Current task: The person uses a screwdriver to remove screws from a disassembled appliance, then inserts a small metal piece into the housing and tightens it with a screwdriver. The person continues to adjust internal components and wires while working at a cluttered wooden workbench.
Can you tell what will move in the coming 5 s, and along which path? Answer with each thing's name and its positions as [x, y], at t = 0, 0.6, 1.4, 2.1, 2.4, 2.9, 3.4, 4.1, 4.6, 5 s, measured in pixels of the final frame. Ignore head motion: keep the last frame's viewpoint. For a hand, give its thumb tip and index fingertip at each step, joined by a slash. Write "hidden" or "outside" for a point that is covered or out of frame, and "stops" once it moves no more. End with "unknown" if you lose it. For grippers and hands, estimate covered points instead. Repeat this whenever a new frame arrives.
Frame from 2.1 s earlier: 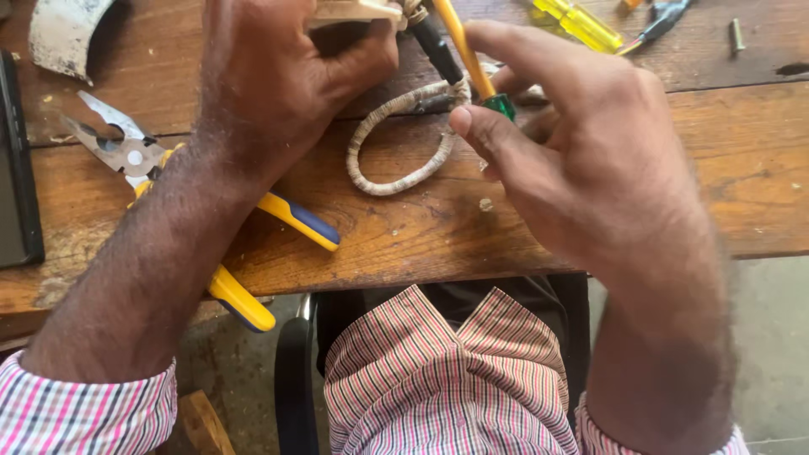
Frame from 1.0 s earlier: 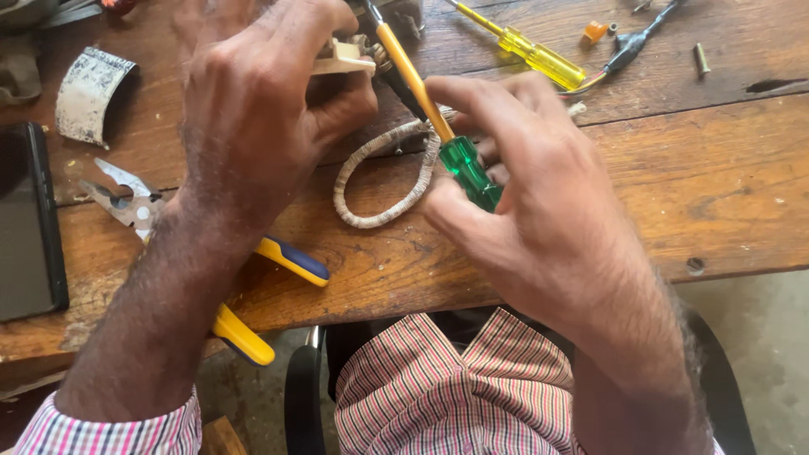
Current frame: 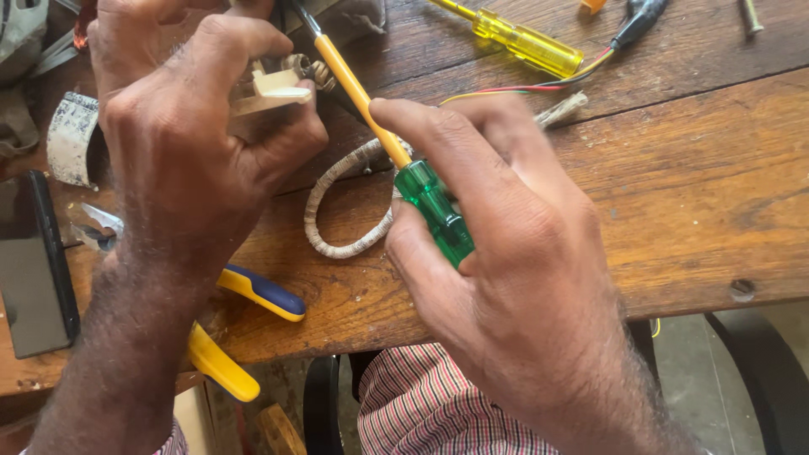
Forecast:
green-handled screwdriver with yellow shaft: [402, 161] [420, 174] [403, 167] [410, 148] [410, 148] [411, 145] [417, 139] stops
cream plastic rear cover: [268, 92] [284, 105] [259, 112] [259, 117] [259, 116] [260, 117] [260, 117] [259, 119] [268, 116] [266, 115]
worn electric clothes iron: [331, 13] [331, 20] [331, 29] [327, 19] [329, 18] [328, 14] outside stops
left hand: [306, 106]/[267, 63] [316, 115]/[287, 76] [304, 125]/[264, 81] [286, 112]/[268, 73] [284, 108]/[269, 72] [286, 102]/[271, 68] [293, 107]/[267, 71] [287, 100]/[263, 45] [297, 104]/[276, 46] [293, 102]/[267, 41]
right hand: [404, 209]/[385, 100] [433, 227]/[420, 136] [411, 215]/[410, 122] [418, 192]/[417, 101] [419, 195]/[417, 100] [422, 194]/[420, 100] [424, 187]/[424, 92] stops

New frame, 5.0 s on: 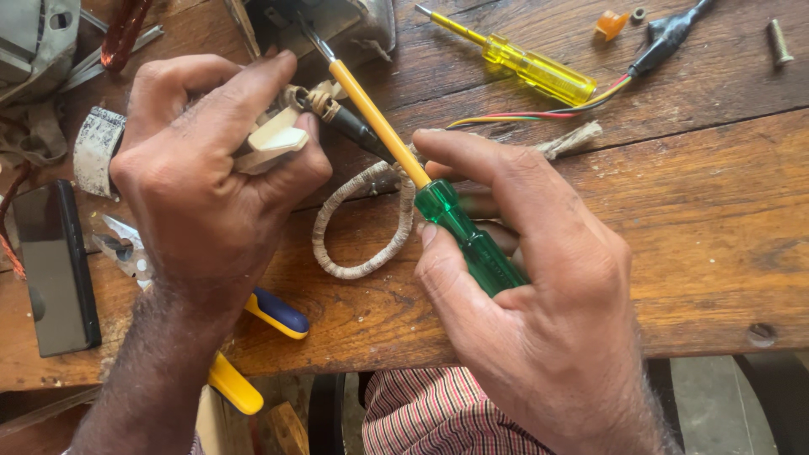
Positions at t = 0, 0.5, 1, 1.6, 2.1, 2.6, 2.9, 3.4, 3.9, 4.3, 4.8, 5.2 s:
green-handled screwdriver with yellow shaft: [422, 179] [419, 181] [424, 180] [437, 176] [438, 173] [408, 143] [410, 138] [487, 163] [452, 158] [422, 152] [402, 160] [388, 168]
cream plastic rear cover: [272, 143] [276, 142] [287, 131] [303, 128] [305, 114] [295, 116] [288, 117] [277, 108] [280, 110] [275, 106] stops
worn electric clothes iron: [319, 25] [319, 25] [319, 25] [319, 25] [319, 25] [319, 25] [319, 25] [319, 25] [319, 25] outside outside outside
left hand: [300, 129]/[274, 70] [315, 139]/[282, 71] [332, 143]/[292, 65] [368, 147]/[301, 64] [344, 139]/[302, 67] [333, 140]/[283, 53] [341, 140]/[281, 48] [341, 112]/[272, 45] [346, 126]/[286, 65] [336, 121]/[280, 53] [325, 120]/[277, 50] [323, 124]/[270, 54]
right hand: [430, 231]/[435, 133] [424, 233]/[430, 135] [431, 233]/[436, 133] [443, 228]/[452, 129] [464, 245]/[462, 165] [454, 229]/[431, 127] [454, 209]/[439, 114] [530, 227]/[509, 138] [486, 236]/[479, 158] [448, 232]/[438, 154] [426, 235]/[422, 165] [408, 247]/[403, 172]

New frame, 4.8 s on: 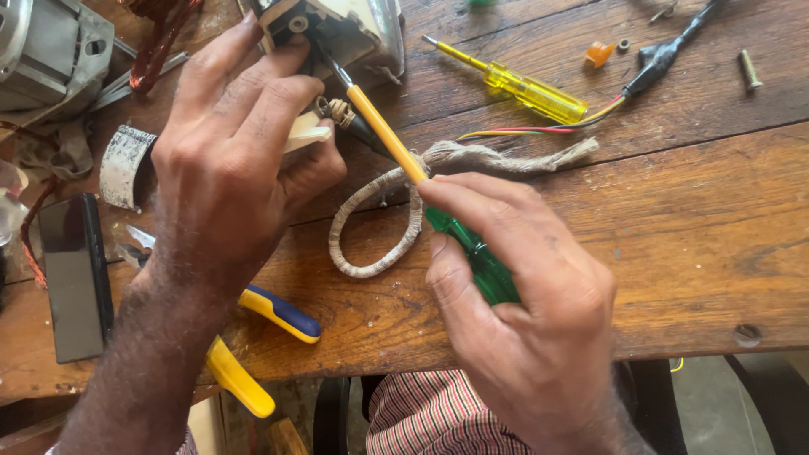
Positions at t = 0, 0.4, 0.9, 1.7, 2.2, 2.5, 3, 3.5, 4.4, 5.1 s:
green-handled screwdriver with yellow shaft: [417, 176] [405, 182] [397, 186] [394, 187] [397, 184] [393, 184] [391, 177] [408, 181] [346, 168] [317, 188]
cream plastic rear cover: [306, 131] [303, 133] [295, 136] [291, 135] [290, 134] [288, 133] [288, 131] [283, 127] [253, 133] [240, 142]
worn electric clothes iron: [331, 28] [322, 32] [307, 33] [305, 39] [304, 36] [300, 37] [299, 32] [297, 17] [221, 1] [214, 28]
left hand: [346, 140]/[309, 82] [345, 144]/[303, 85] [347, 153]/[296, 86] [337, 149]/[289, 90] [345, 146]/[289, 87] [341, 148]/[287, 90] [337, 147]/[284, 87] [333, 137]/[286, 79] [304, 156]/[248, 79] [293, 160]/[236, 94]
right hand: [437, 238]/[434, 180] [422, 249]/[419, 185] [413, 251]/[411, 190] [414, 259]/[405, 195] [418, 251]/[410, 192] [414, 252]/[404, 188] [412, 244]/[406, 181] [406, 218]/[429, 158] [354, 217]/[369, 160] [326, 240]/[323, 179]

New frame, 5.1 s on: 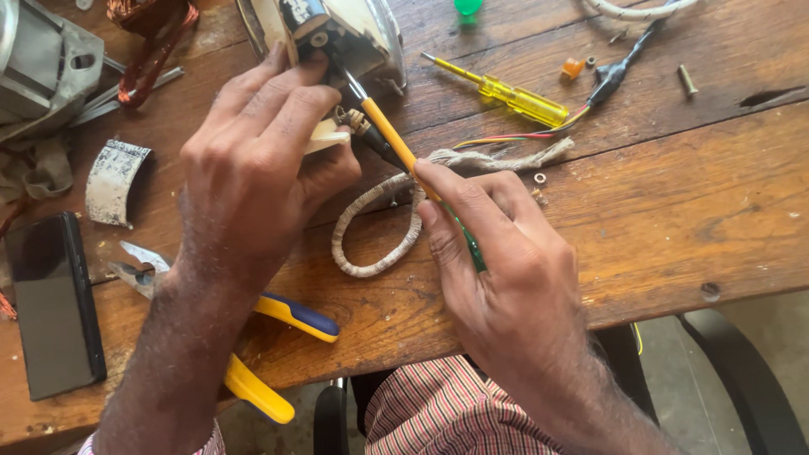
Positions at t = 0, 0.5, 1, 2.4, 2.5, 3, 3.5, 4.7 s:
green-handled screwdriver with yellow shaft: [416, 169] [424, 161] [425, 158] [421, 183] [418, 185] [418, 197] [407, 185] [526, 219]
cream plastic rear cover: [325, 136] [331, 134] [332, 133] [310, 136] [309, 137] [306, 139] [301, 136] [314, 137]
worn electric clothes iron: [329, 35] [343, 39] [344, 32] [341, 54] [339, 57] [331, 55] [334, 62] [336, 16]
left hand: [370, 152]/[325, 94] [388, 150]/[337, 91] [380, 146]/[338, 89] [347, 143]/[324, 105] [347, 143]/[322, 109] [341, 144]/[315, 109] [332, 144]/[309, 115] [363, 139]/[321, 88]
right hand: [423, 213]/[421, 161] [431, 206]/[429, 152] [427, 205]/[435, 148] [416, 210]/[415, 151] [420, 212]/[414, 157] [405, 226]/[409, 177] [404, 206]/[395, 160] [525, 251]/[505, 177]

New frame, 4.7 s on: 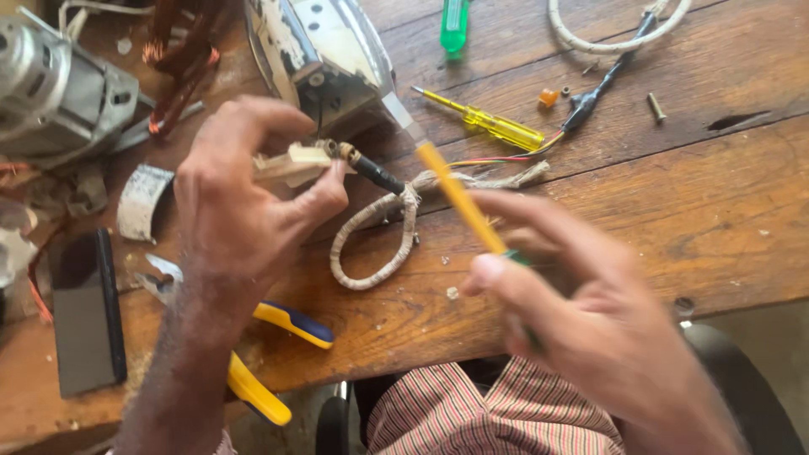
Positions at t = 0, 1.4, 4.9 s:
green-handled screwdriver with yellow shaft: [487, 236] [325, 236] [424, 184]
cream plastic rear cover: [298, 163] [306, 161] [307, 145]
worn electric clothes iron: [316, 61] [322, 127] hidden
left hand: [342, 164]/[305, 120] [317, 190]/[289, 142] unknown
right hand: [483, 266]/[470, 198] [317, 252]/[310, 191] [415, 202]/[430, 159]

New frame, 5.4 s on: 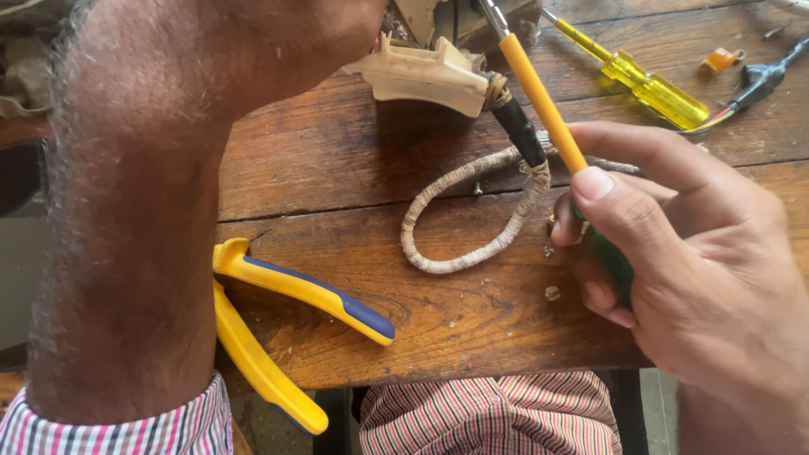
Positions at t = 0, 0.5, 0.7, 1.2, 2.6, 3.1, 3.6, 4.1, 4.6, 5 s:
green-handled screwdriver with yellow shaft: [574, 159] [624, 218] [698, 213] [713, 178] [797, 285] [806, 217] outside hidden hidden hidden
cream plastic rear cover: [423, 76] [423, 76] [423, 76] [433, 47] hidden hidden outside outside [551, 47] [567, 40]
looped white braided power cord: [475, 205] [475, 205] [475, 205] [470, 197] hidden hidden [544, 96] [520, 105] [499, 139] [513, 133]
right hand: [587, 181]/[569, 138] [619, 251]/[621, 186] [690, 244]/[701, 174] [694, 220]/[721, 138] outside/[784, 216] outside/[771, 221] outside [543, 59]/outside [521, 123]/outside [572, 79]/outside

